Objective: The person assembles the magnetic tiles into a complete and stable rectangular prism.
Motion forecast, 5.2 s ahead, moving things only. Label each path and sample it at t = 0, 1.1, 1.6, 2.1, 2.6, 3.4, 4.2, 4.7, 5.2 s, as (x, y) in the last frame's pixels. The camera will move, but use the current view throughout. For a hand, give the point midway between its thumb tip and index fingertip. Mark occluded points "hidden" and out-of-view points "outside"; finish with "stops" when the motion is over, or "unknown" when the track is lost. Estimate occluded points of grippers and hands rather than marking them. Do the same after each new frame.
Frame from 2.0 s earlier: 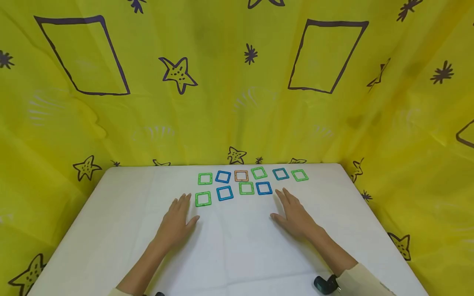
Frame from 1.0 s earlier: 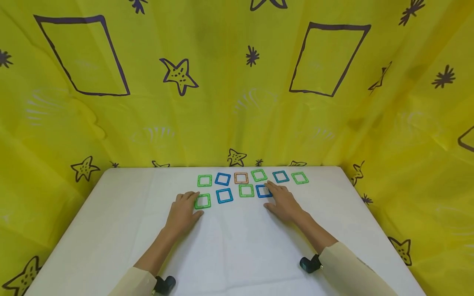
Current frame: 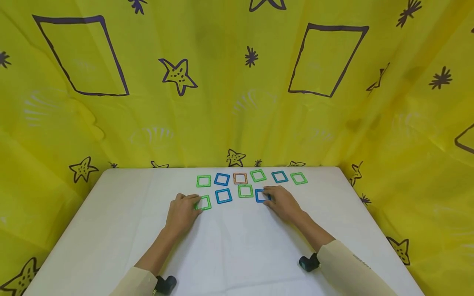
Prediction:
green square magnetic tile: (203, 203) (203, 211) (207, 215) (213, 217) (218, 217) (226, 215) (233, 214) stops
blue square magnetic tile: (262, 196) (266, 202) (266, 205) (263, 209) (260, 211) (255, 212) (251, 213) stops
left hand: (204, 205) (202, 212) (207, 217) (212, 219) (217, 218) (224, 217) (232, 214) stops
right hand: (266, 198) (269, 202) (269, 205) (266, 209) (263, 211) (258, 212) (253, 212) stops

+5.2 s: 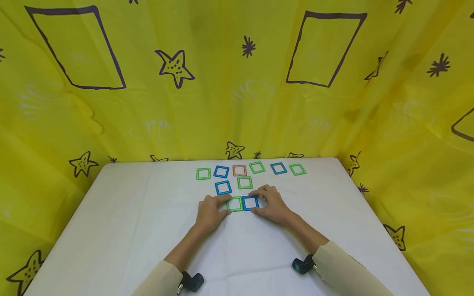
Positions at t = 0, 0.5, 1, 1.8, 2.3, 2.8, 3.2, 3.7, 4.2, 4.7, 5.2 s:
left hand: (234, 204) (235, 204) (233, 202) (224, 190) (223, 188) (218, 190) (220, 190) stops

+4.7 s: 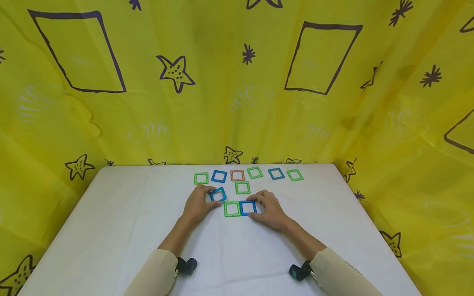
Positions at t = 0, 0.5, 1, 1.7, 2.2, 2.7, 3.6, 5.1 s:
blue square magnetic tile: (218, 195) (217, 194) (217, 195) (220, 198) (222, 200) (223, 203) stops
left hand: (221, 197) (221, 196) (222, 198) (224, 202) (227, 203) stops

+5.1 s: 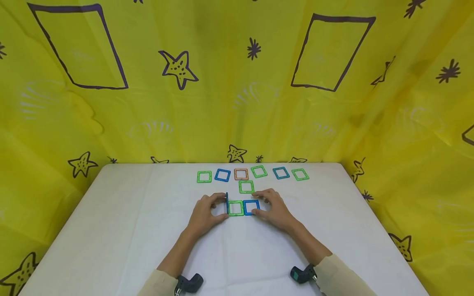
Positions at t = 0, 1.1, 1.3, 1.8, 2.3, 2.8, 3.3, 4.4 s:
right hand: (255, 204) (254, 188) (254, 188) (253, 186) (253, 185) (254, 187) (255, 186) (258, 188)

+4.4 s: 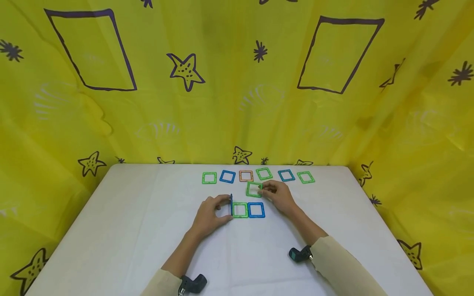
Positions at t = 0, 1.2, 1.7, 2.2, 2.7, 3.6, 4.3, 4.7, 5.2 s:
green square magnetic tile: (254, 190) (252, 198) (247, 207) (242, 211) (241, 213) (240, 212) (242, 204) stops
right hand: (263, 190) (261, 198) (256, 207) (251, 211) (250, 212) (249, 211) (250, 204) stops

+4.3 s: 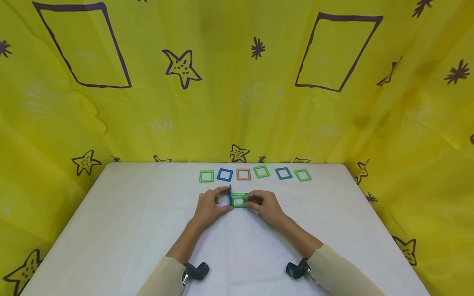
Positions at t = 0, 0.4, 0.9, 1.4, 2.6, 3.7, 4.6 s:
right hand: (248, 202) (247, 201) (247, 202) (247, 202) (254, 191) (253, 179) (250, 172)

